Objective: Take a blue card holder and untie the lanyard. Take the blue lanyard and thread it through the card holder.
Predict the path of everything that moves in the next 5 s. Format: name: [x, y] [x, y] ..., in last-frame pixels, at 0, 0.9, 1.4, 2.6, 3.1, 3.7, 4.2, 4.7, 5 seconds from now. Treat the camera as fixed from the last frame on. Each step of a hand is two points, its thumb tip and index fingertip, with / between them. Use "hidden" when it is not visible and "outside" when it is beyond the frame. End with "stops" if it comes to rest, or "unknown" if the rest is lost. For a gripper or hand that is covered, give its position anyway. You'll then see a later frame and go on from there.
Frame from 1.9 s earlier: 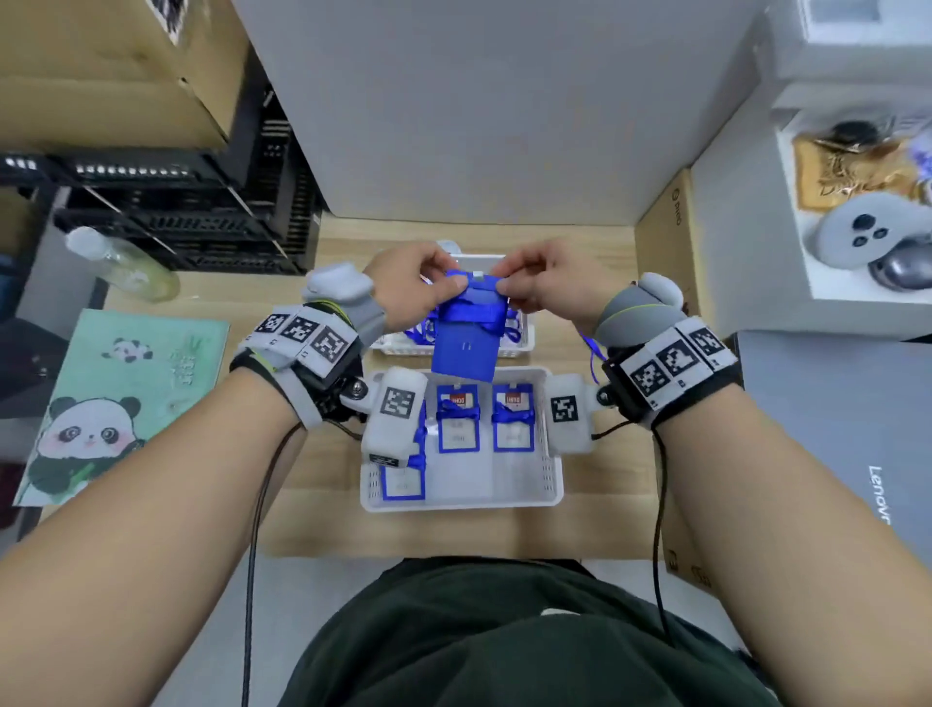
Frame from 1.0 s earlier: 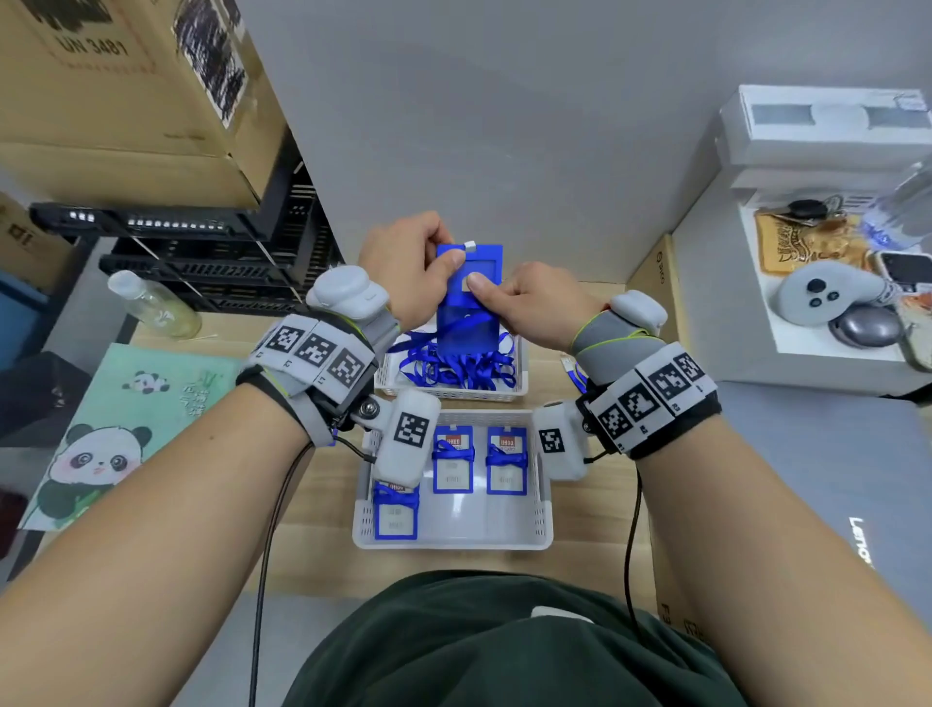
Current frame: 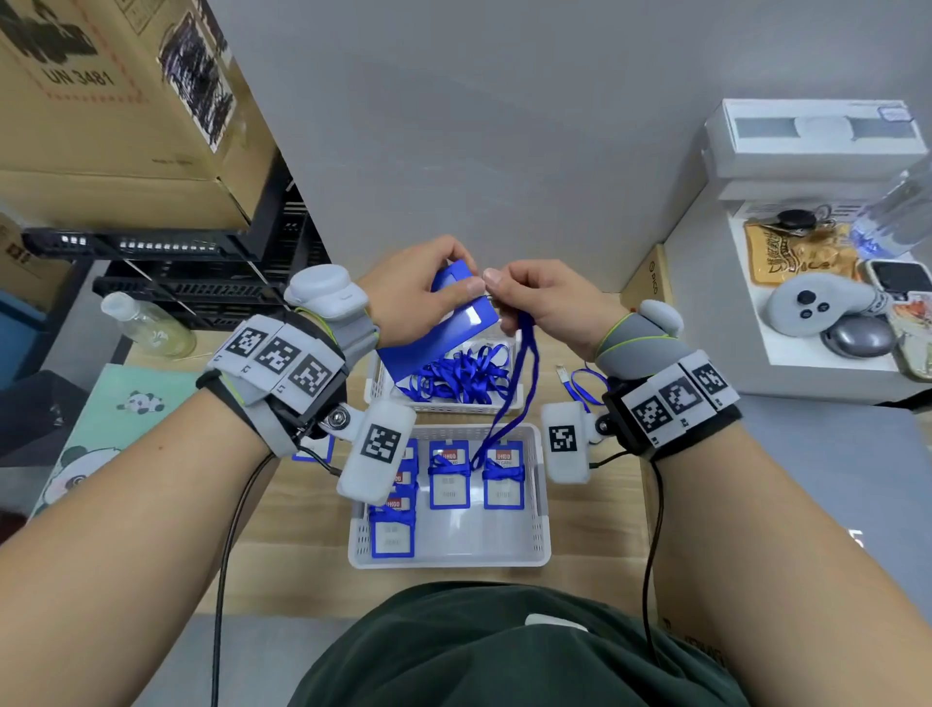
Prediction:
blue card holder: [440, 327] [441, 313] [448, 318] [447, 364] [430, 383] [416, 382] [401, 389] [414, 380] [410, 380]
blue lanyard with white clip: [521, 372] [558, 364] [565, 369] [600, 373] [599, 363] [580, 401] stops
blue lanyard with white clip: hidden hidden hidden hidden hidden hidden [466, 358] [446, 303] [477, 277]
left hand: [480, 281]/[469, 282] [488, 281]/[450, 292] [493, 279]/[463, 300] [482, 320]/[456, 335] [439, 360]/[448, 354] [435, 352]/[433, 353] [425, 354]/[416, 359] [450, 333]/[443, 305] [447, 331]/[439, 344]
right hand: [482, 274]/[494, 310] [508, 260]/[506, 284] [511, 272]/[514, 291] [603, 341]/[582, 338] [555, 401]/[557, 399] [492, 352]/[489, 361] [481, 351]/[477, 360] [446, 269]/[447, 288] [470, 229]/[498, 246]

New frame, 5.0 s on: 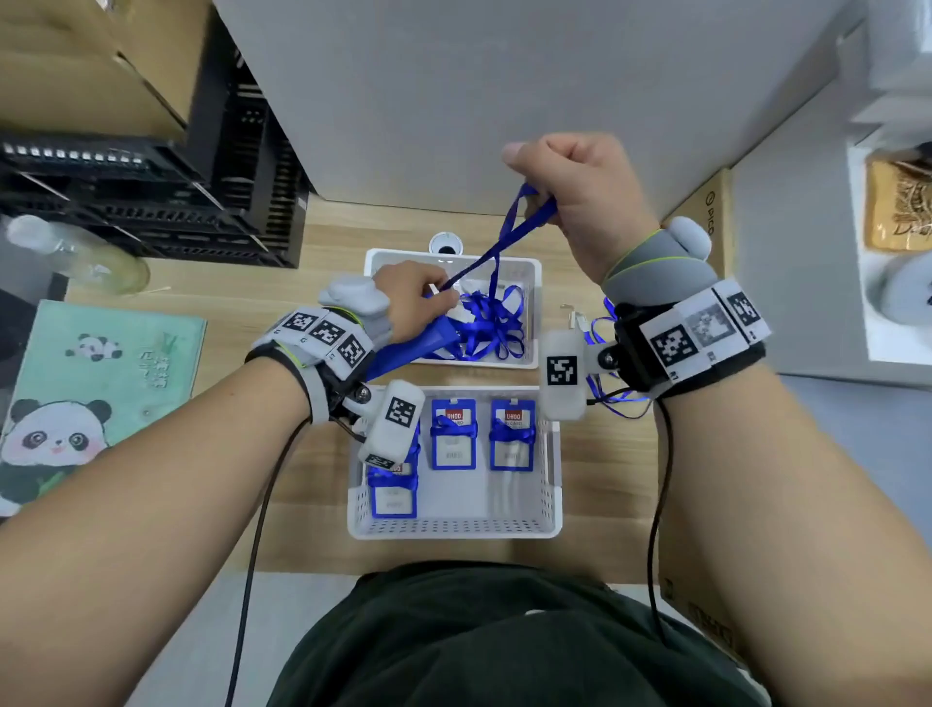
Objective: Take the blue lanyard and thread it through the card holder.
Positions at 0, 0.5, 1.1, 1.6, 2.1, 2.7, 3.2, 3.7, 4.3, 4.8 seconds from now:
blue card holder: [414, 347] [399, 316] [408, 280] [419, 307] [422, 327] [444, 367] [448, 359] [437, 346] [387, 308] [430, 348]
blue lanyard with white clip: [510, 233] [512, 272] [477, 291] [505, 267] [571, 229] [564, 290] [530, 348] [503, 350] [525, 290] [531, 256]
tangled bunch of blue lanyards: [485, 324] [485, 324] [485, 324] [485, 324] [485, 324] [493, 324] [492, 332] [477, 321] [456, 315] [487, 315]
left hand: [459, 288]/[448, 302] [434, 218]/[437, 271] [456, 133]/[475, 211] [493, 179]/[491, 240] [465, 255]/[472, 252] [472, 332]/[480, 295] [463, 329]/[488, 295] [457, 295]/[449, 297] [390, 245]/[387, 267] [465, 321]/[462, 261]
right hand: [503, 160]/[545, 193] [536, 284]/[531, 257] [466, 252]/[462, 260] [511, 165]/[514, 175] [624, 108]/[611, 145] [564, 199]/[563, 209] [513, 296]/[517, 305] [482, 321]/[489, 325] [543, 254]/[553, 266] [542, 183]/[583, 209]

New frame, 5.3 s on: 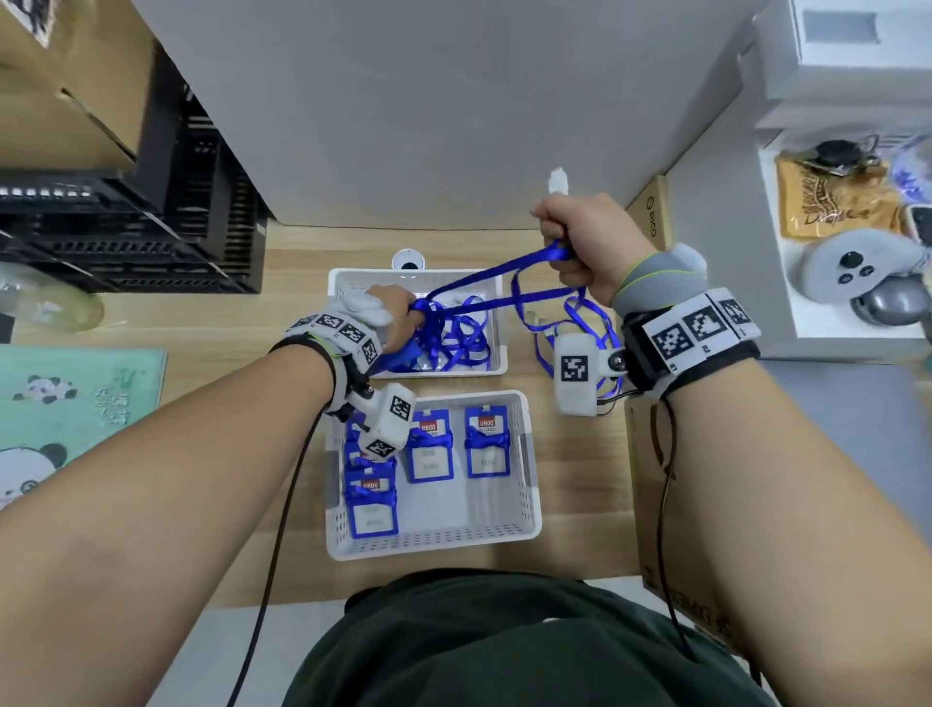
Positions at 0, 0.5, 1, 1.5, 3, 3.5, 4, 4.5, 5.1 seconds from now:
blue card holder: [398, 356] [363, 334] [344, 329] [371, 334] [389, 338] [389, 320] [414, 281] stops
blue lanyard with white clip: [513, 277] [497, 291] [521, 292] [514, 258] [551, 317] [566, 367] [551, 344] stops
tangled bunch of blue lanyards: [449, 334] [425, 321] [427, 326] [436, 347] stops
left hand: [422, 309]/[410, 322] [366, 276]/[385, 298] [340, 293]/[338, 299] [406, 269]/[395, 284] [488, 225]/[501, 208] [476, 175]/[452, 189] [437, 208]/[416, 264] [446, 212]/[432, 247] [442, 215]/[436, 248]
right hand: [537, 212]/[564, 229] [524, 258]/[545, 279] [534, 262]/[579, 268] [492, 183]/[504, 221] [504, 232]/[505, 257] [480, 249]/[497, 278] [467, 251]/[474, 259] [480, 248]/[535, 245] [486, 239]/[514, 226]

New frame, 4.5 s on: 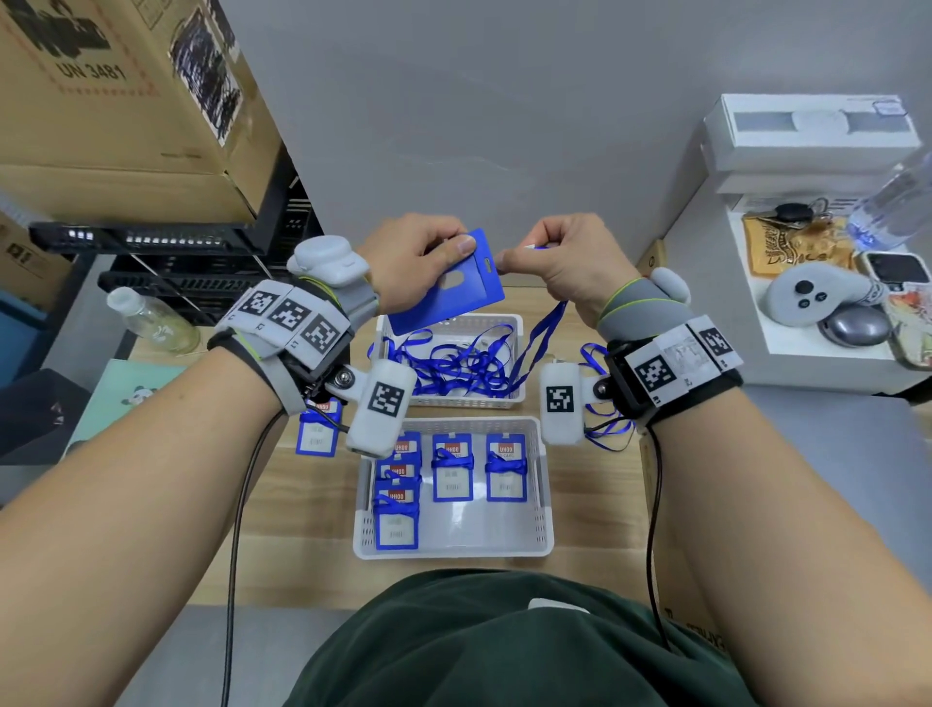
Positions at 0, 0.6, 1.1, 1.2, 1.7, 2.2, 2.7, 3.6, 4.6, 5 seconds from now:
blue card holder: [447, 286] [443, 288] [434, 290] [432, 291] [436, 293] [441, 264] [459, 247] [445, 240] [466, 339] [500, 302]
blue lanyard with white clip: [542, 329] [538, 330] [538, 328] [539, 329] [538, 329] [497, 309] [473, 302] [490, 334] [500, 303] [502, 299]
left hand: [466, 236]/[457, 262] [464, 238]/[459, 263] [459, 243]/[446, 265] [457, 241]/[441, 266] [461, 246]/[447, 271] [453, 209]/[435, 254] [456, 186]/[442, 233] [465, 234]/[433, 238] [484, 354]/[480, 325] [517, 315]/[495, 293]
right hand: [490, 261]/[529, 258] [493, 253]/[514, 245] [474, 268]/[484, 242] [481, 267]/[485, 241] [492, 272]/[490, 242] [484, 246]/[478, 253] [467, 248]/[447, 267] [450, 271]/[444, 306] [472, 272]/[511, 290] [492, 267]/[532, 292]

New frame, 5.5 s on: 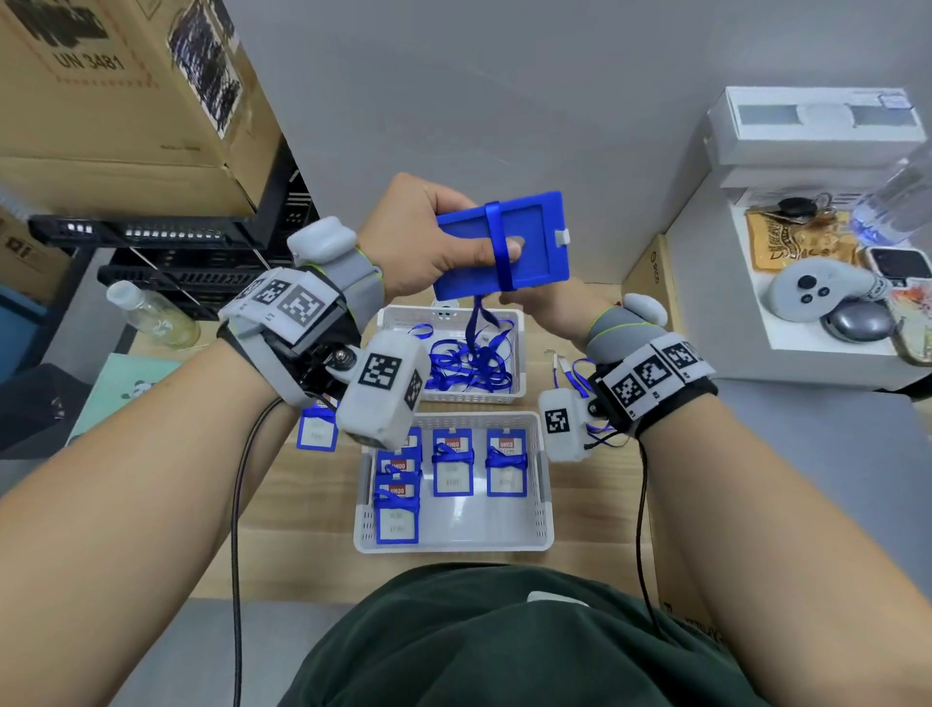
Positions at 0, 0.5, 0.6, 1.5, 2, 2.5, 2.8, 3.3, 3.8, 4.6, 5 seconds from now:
blue card holder: [501, 245] [466, 220] [454, 225] [479, 299] [508, 289] [528, 294] [493, 231] [470, 208] [415, 202] [460, 265] [475, 268]
blue lanyard with white clip: [495, 270] [473, 254] [467, 254] [484, 281] [508, 286] [526, 293] [493, 231] [469, 229] [436, 227] [465, 248] [477, 260]
left hand: [521, 245]/[492, 247] [485, 217]/[449, 228] [475, 218]/[440, 230] [494, 314]/[463, 293] [520, 303]/[499, 282] [544, 306]/[509, 288] [517, 227]/[472, 236] [491, 199]/[453, 214] [436, 192]/[401, 206] [472, 285]/[463, 261] [477, 260]/[468, 263]
right hand: [490, 289]/[487, 296] [459, 273]/[453, 295] [463, 271]/[463, 299] [495, 239]/[506, 254] [502, 246]/[522, 277] [500, 301]/[502, 302] [500, 285]/[490, 271] [461, 269]/[456, 276] [478, 281]/[479, 296] [473, 261]/[481, 254] [484, 247]/[484, 232]

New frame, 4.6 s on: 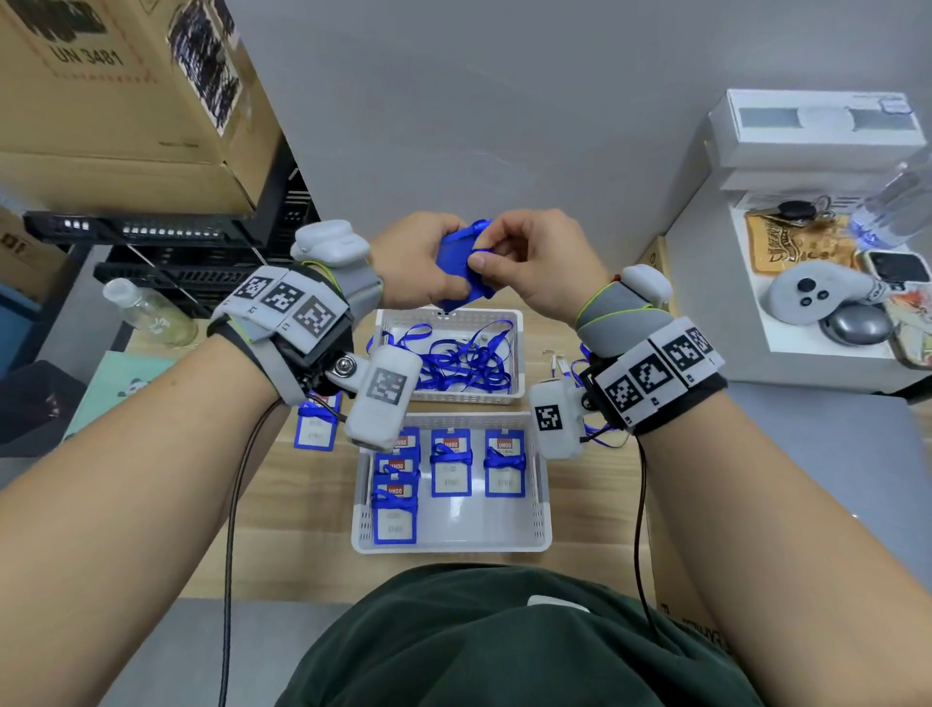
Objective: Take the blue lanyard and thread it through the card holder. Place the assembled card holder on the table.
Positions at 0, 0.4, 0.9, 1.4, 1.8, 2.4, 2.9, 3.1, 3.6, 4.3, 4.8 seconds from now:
blue card holder: [460, 265] [476, 269] [477, 249] [477, 260] [470, 256] [475, 277] [475, 292] [470, 305] [411, 289] [291, 421] [301, 438]
blue lanyard with white clip: [466, 248] [477, 260] [480, 239] [485, 248] [478, 242] [481, 275] [485, 291] [480, 298] [419, 282] [297, 415] [306, 428]
left hand: [472, 286]/[463, 261] [478, 260]/[469, 263] [463, 244]/[476, 250] [476, 252]/[478, 258] [479, 244]/[469, 256] [488, 265]/[472, 265] [483, 285]/[470, 286] [476, 295]/[461, 296] [393, 297]/[393, 303] [279, 440]/[288, 404] [296, 463]/[305, 434]
right hand: [474, 262]/[481, 255] [485, 247]/[485, 232] [484, 244]/[496, 248] [483, 264]/[498, 261] [477, 260]/[485, 250] [494, 264]/[500, 259] [496, 262]/[503, 266] [493, 270]/[501, 274] [440, 262]/[452, 264] [319, 415]/[321, 414] [322, 427]/[325, 420]

